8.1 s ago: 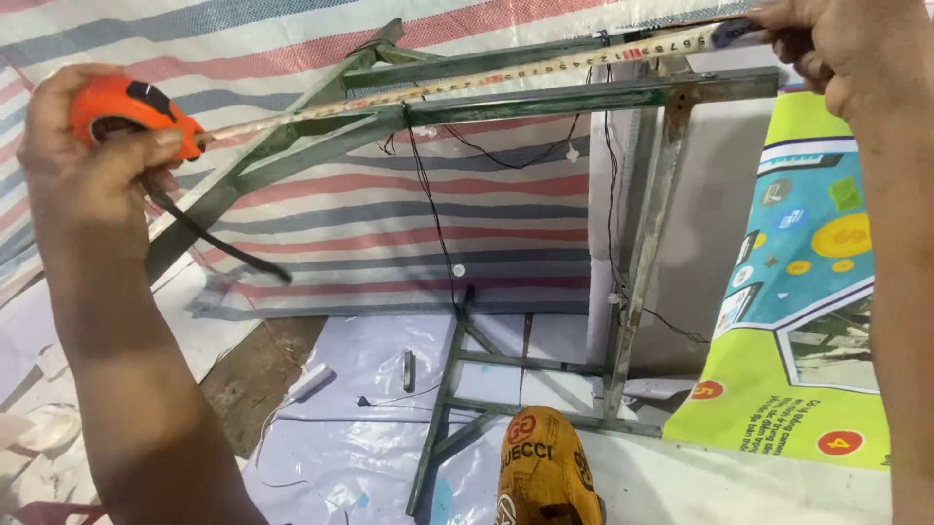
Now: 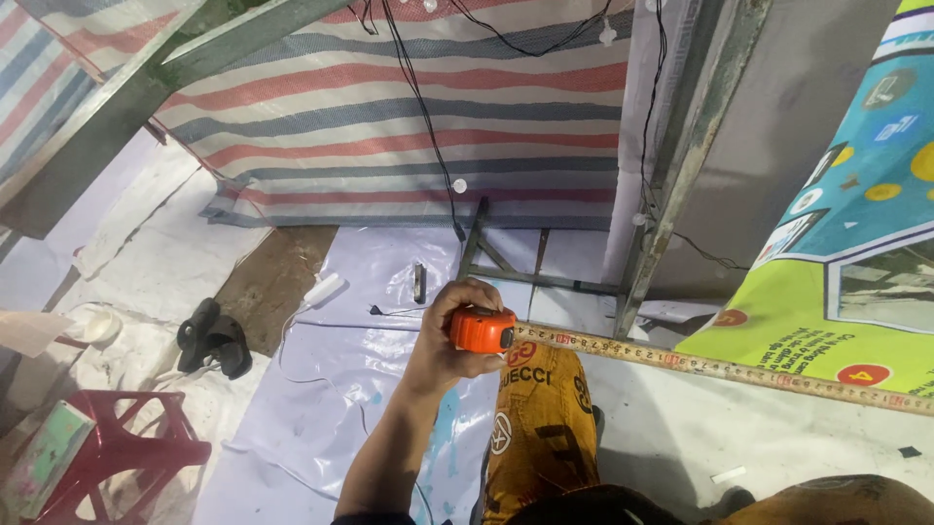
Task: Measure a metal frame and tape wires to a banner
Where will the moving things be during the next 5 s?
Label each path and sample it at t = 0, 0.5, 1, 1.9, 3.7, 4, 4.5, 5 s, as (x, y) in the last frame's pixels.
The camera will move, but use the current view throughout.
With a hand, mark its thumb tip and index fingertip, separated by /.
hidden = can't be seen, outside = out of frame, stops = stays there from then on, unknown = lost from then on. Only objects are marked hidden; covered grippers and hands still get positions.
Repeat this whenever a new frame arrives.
orange tape measure: (482, 331) (502, 315) (540, 319) (565, 331) (466, 312) (433, 322) (434, 333) (425, 328)
blue and white pen: hidden hidden (926, 402) (707, 359) hidden (883, 282) hidden hidden
left hand: (506, 363)/(487, 307) (529, 344)/(507, 297) (568, 348)/(547, 297) (596, 363)/(571, 316) (494, 332)/(468, 291) (458, 338)/(429, 301) (452, 352)/(430, 316) (442, 345)/(420, 311)

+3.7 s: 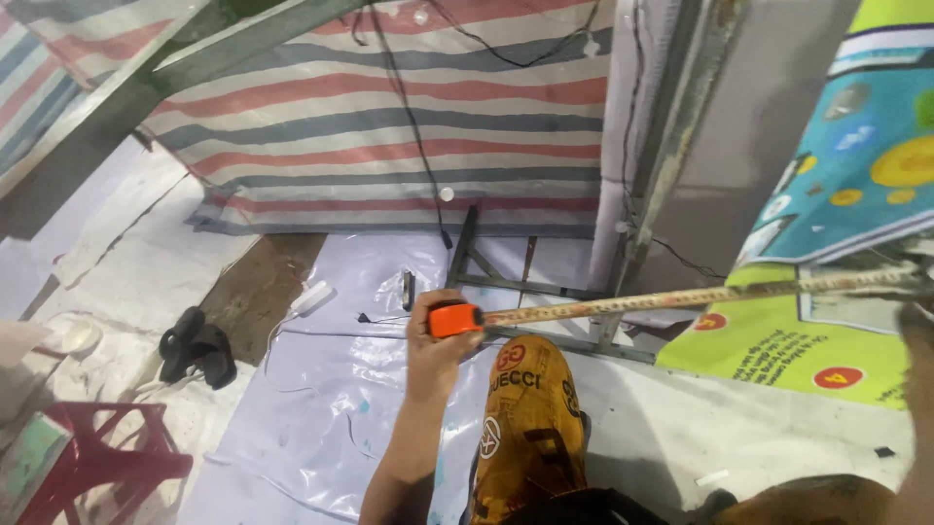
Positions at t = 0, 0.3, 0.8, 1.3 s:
orange tape measure: (454, 319) (420, 330) (422, 341) (412, 336)
left hand: (481, 339)/(455, 298) (445, 345)/(415, 309) (439, 360)/(416, 325) (429, 353)/(407, 319)
right hand: (911, 316)/(897, 306) (841, 285)/(859, 285) (861, 301)/(846, 295) (840, 275)/(833, 263)

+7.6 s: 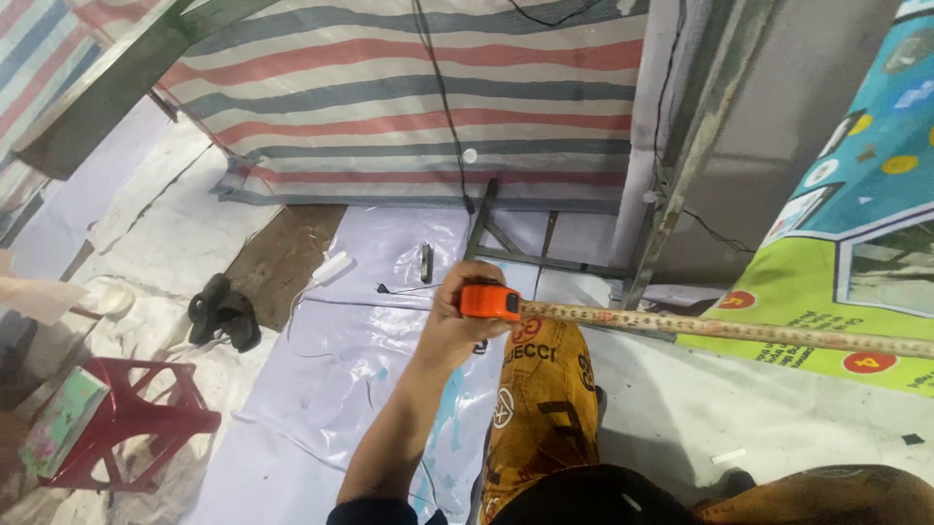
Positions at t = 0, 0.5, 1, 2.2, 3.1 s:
orange tape measure: (489, 302) (539, 311) (557, 316) (643, 388) (811, 444)
blue and white pen: hidden hidden hidden (660, 374) (894, 465)
left hand: (519, 327)/(496, 280) (560, 333)/(543, 292) (576, 335)/(566, 294) (638, 380)/(637, 361) (585, 322)/(582, 319)

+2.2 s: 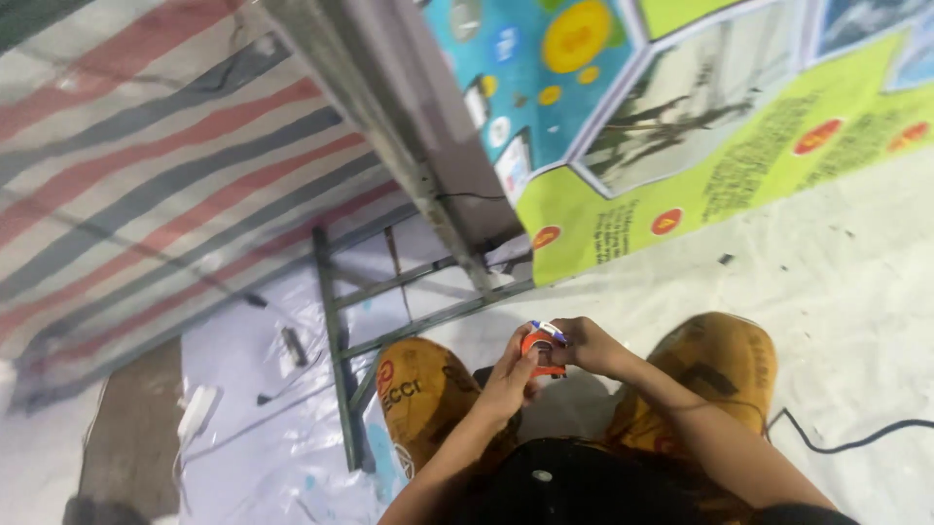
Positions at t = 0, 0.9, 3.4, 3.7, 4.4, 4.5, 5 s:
orange tape measure: (541, 351) (672, 327) (822, 231) outside outside hidden outside
blue and white pen: (547, 331) (728, 310) (879, 223) outside hidden hidden (161, 223)
left hand: (532, 348)/(529, 328) (466, 323)/(467, 319) unknown
right hand: (548, 361)/(539, 347) (687, 317)/(692, 311) (841, 215)/(830, 235) outside unknown

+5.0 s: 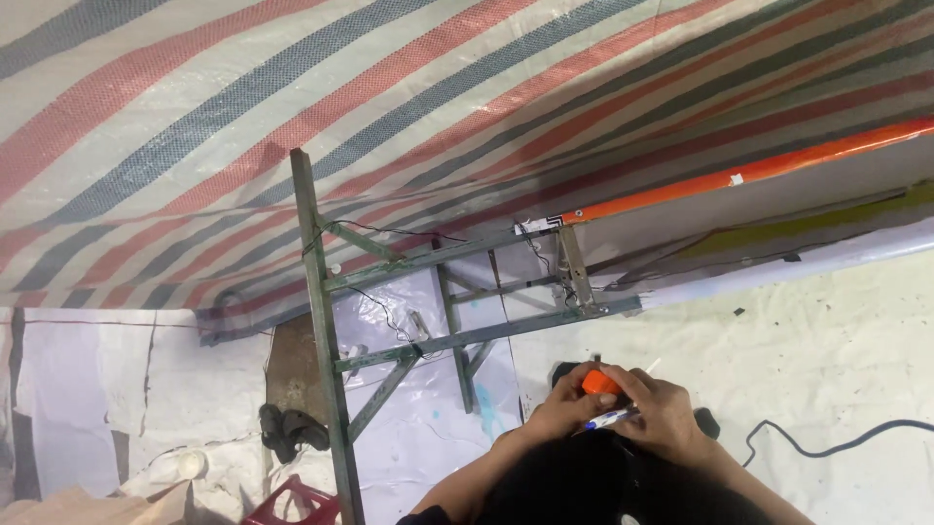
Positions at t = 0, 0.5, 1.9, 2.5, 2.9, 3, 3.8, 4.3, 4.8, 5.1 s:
orange tape measure: (598, 384) (573, 350) (577, 362) (705, 330) (861, 331) (882, 334) outside outside outside outside
blue and white pen: (609, 419) (642, 375) (637, 353) (755, 330) (911, 341) (930, 349) outside outside outside outside
left hand: (608, 401)/(614, 377) (546, 333)/(583, 337) (594, 378)/(588, 344) (717, 347)/(719, 324) (891, 347)/(904, 337) (920, 350)/(927, 341) outside outside outside outside
right hand: (612, 418)/(608, 363) (600, 376)/(600, 345) (604, 367)/(611, 358) (728, 341)/(742, 344) (875, 348)/(878, 350) (890, 353)/(896, 357) outside outside outside outside

